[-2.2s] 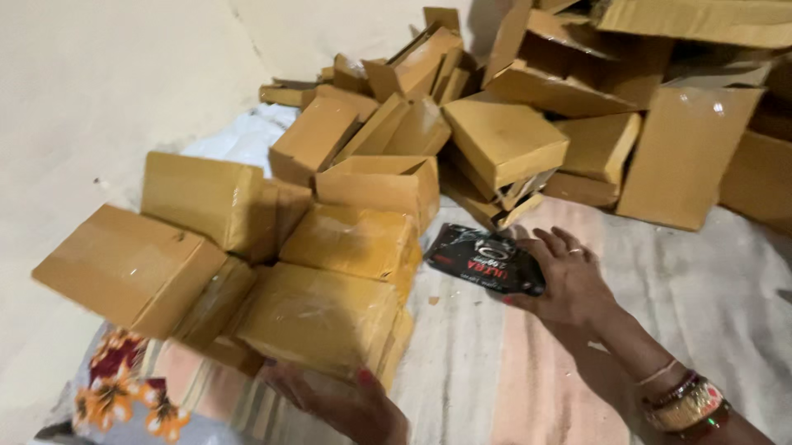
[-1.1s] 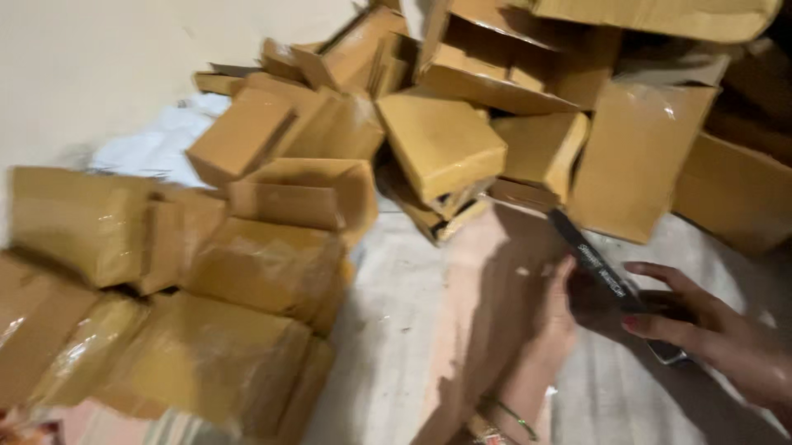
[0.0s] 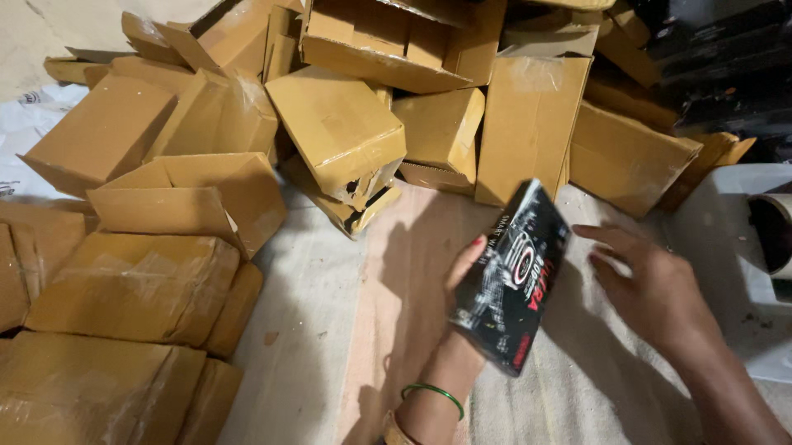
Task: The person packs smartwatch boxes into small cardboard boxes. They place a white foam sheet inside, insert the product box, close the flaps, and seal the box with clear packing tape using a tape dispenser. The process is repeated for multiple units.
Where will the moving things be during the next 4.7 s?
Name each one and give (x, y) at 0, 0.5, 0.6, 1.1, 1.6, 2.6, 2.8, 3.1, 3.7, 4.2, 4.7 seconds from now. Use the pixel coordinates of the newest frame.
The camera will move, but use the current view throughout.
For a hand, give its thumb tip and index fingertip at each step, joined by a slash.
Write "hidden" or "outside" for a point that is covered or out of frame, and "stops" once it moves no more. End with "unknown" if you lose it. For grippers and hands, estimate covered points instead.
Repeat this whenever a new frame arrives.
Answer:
black smartwatch box: (514, 274) (526, 265) (533, 263) (540, 264) (554, 250) (586, 220) (591, 217) (598, 214) (590, 220) (498, 257) (494, 258)
white tray with smartwatch and accessories: hidden hidden hidden hidden (510, 268) (500, 266) (498, 263) (488, 252) (479, 252) (470, 275) (467, 277)
left hand: (483, 240)/(504, 223) (490, 241)/(490, 218) (494, 239)/(495, 217) (505, 244)/(503, 216) (480, 244)/(479, 208) (455, 234)/(478, 226) (452, 233)/(472, 223) (446, 241)/(463, 226) (416, 230)/(440, 218) (447, 233)/(479, 216) (437, 234)/(481, 219)
right hand: (593, 262)/(582, 230) (538, 304)/(529, 242) (539, 303)/(523, 231) (554, 306)/(539, 237) (564, 286)/(544, 231) (664, 237)/(628, 233) (669, 243)/(637, 238) (679, 243)/(645, 241) (660, 253)/(626, 234) (506, 313)/(515, 223) (493, 332)/(502, 232)

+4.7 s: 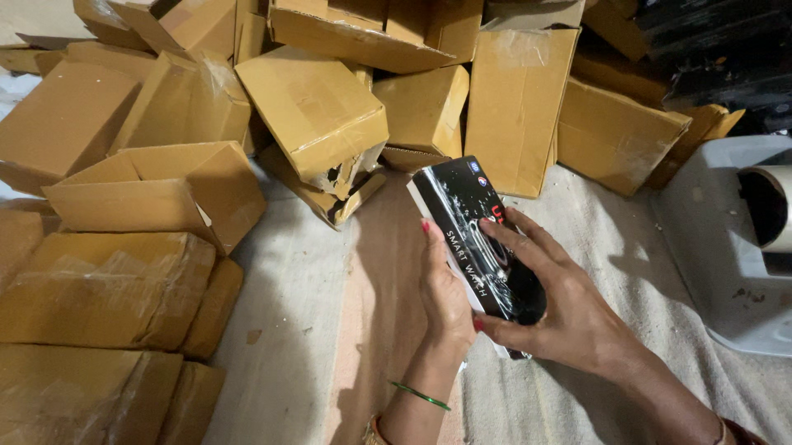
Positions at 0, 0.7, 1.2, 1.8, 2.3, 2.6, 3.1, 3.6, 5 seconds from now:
black smartwatch box: (483, 250) (484, 253) (521, 278) (553, 302) (544, 288) (547, 288) (551, 289) (541, 285) (607, 293)
flat worn yellow cardboard box: hidden hidden hidden outside outside outside outside outside (397, 238)
left hand: (422, 227)/(467, 208) (458, 223)/(473, 213) (472, 215)/(479, 210) (495, 241)/(490, 233) (521, 289)/(482, 247) (522, 287)/(491, 247) outside/(475, 49) outside (427, 207)/(481, 211)
right hand: (484, 327)/(490, 222) (493, 303)/(502, 215) (538, 270)/(527, 242) (556, 266)/(541, 245) (556, 263)/(558, 239) (556, 261)/(558, 238) (560, 260)/(567, 237) (551, 253)/(558, 232) (620, 210)/(599, 223)

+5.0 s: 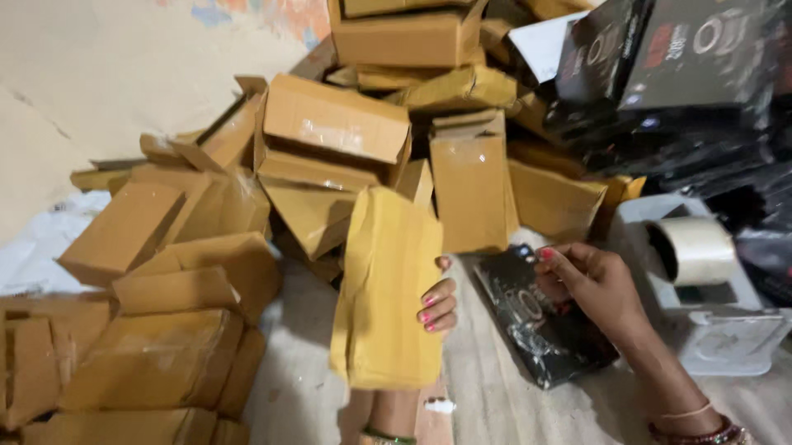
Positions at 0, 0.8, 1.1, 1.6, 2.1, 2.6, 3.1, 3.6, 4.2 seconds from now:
flat worn yellow cardboard box: (389, 289) (259, 96) (245, 175) stops
small yellow cardboard box with flaps: (396, 4) (396, 4) (396, 4) (396, 4) outside (463, 223) (498, 299) (520, 264) (450, 280)
left hand: (404, 264)/(441, 263) (224, 103)/(255, 104) (401, 106)/(354, 97) (387, 54)/outside outside (411, 178)/(415, 178) (490, 270)/(459, 232) (435, 283)/(459, 245) (450, 276)/(405, 211)
right hand: (547, 252)/(539, 263) (519, 282)/(524, 273) (519, 284)/(519, 277) (514, 283)/(515, 282) (513, 284)/(511, 283) (563, 236)/(529, 252) (505, 293)/(532, 237) (547, 295)/(560, 265) (534, 312)/(487, 281)

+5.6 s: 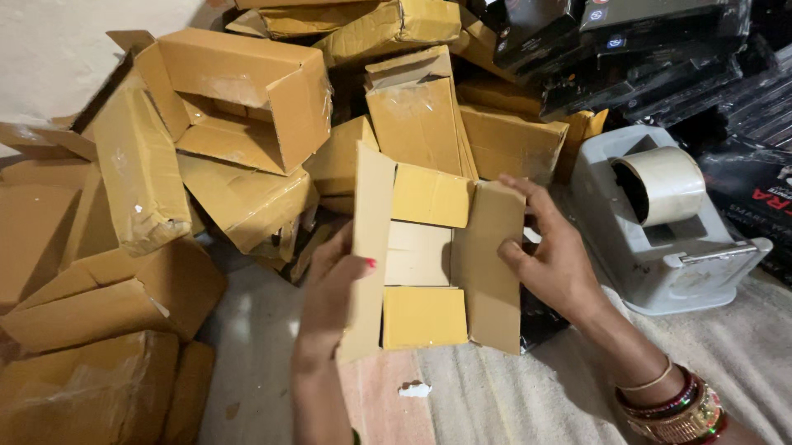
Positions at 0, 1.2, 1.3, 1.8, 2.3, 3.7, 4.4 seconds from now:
small yellow cardboard box with flaps: (428, 257) (420, 312) (421, 310) (409, 315) (430, 342) (485, 358) (493, 342)
white foam sheet: hidden hidden hidden (703, 88) (382, 200) (474, 232) (485, 262)
left hand: (365, 263)/(379, 224) (414, 303)/(423, 291) (411, 312)/(419, 297) (424, 357)/(426, 325) (431, 352)/(422, 318) (449, 403)/(451, 401) (433, 345)/(405, 257)
right hand: (506, 245)/(504, 183) (739, 216)/(740, 166) (734, 214)/(732, 167) (630, 188)/(618, 142) (420, 237)/(405, 234) (513, 246)/(516, 218) (516, 290)/(536, 160)

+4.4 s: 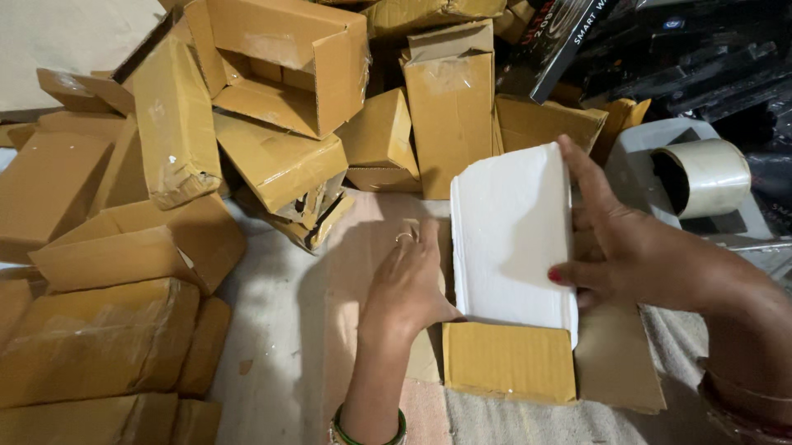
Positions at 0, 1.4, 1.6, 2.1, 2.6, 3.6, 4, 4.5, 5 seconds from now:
black smartwatch box: (540, 267) (540, 267) (540, 267) (540, 267) (540, 267) (540, 267) (530, 258) (599, 122) (465, 207)
small yellow cardboard box with flaps: (514, 321) (470, 307) (470, 305) (471, 308) (453, 282) (410, 287) (398, 283) (411, 294) (469, 351)
white foam sheet: (514, 241) (446, 271) (442, 269) (443, 280) (432, 268) (377, 278) stops
left hand: (453, 319)/(432, 231) (402, 217)/(395, 215) (403, 217)/(400, 212) (412, 232)/(393, 246) (420, 273)/(423, 242) (377, 301)/(358, 271) (452, 334)/(418, 302) (449, 302)/(421, 306) (501, 395)/(508, 362)
right hand: (547, 268)/(580, 140) (489, 274)/(493, 207) (474, 281)/(476, 219) (481, 309)/(439, 288) (459, 302)/(450, 258) (504, 265)/(480, 236) (505, 271)/(543, 220) (622, 139)/(611, 151) (481, 222)/(477, 193)

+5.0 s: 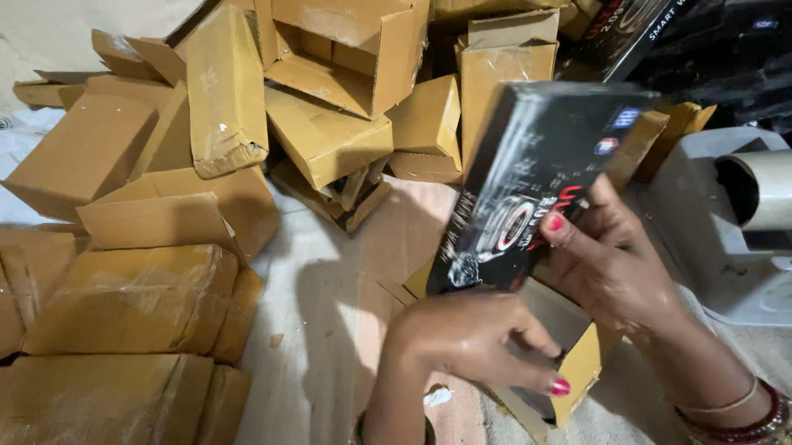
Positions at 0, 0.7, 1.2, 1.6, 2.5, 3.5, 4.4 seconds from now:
black smartwatch box: (532, 198) (540, 277) (524, 301) (514, 324) (525, 331) (509, 322) hidden
small yellow cardboard box with flaps: (520, 346) (533, 367) (520, 350) (510, 343) (516, 339) (511, 335) (503, 298)
left hand: (556, 393)/(559, 361) (490, 315)/(472, 254) (413, 266)/(407, 263) (416, 267)/(395, 273) (440, 319)/(414, 273) (477, 347)/(467, 298) (455, 308)/(430, 254)
right hand: (548, 215)/(546, 185) (562, 265)/(530, 203) (535, 280)/(523, 254) (542, 322)/(528, 292) (513, 268)/(519, 274) (569, 310)/(563, 292) (586, 374)/(544, 263)

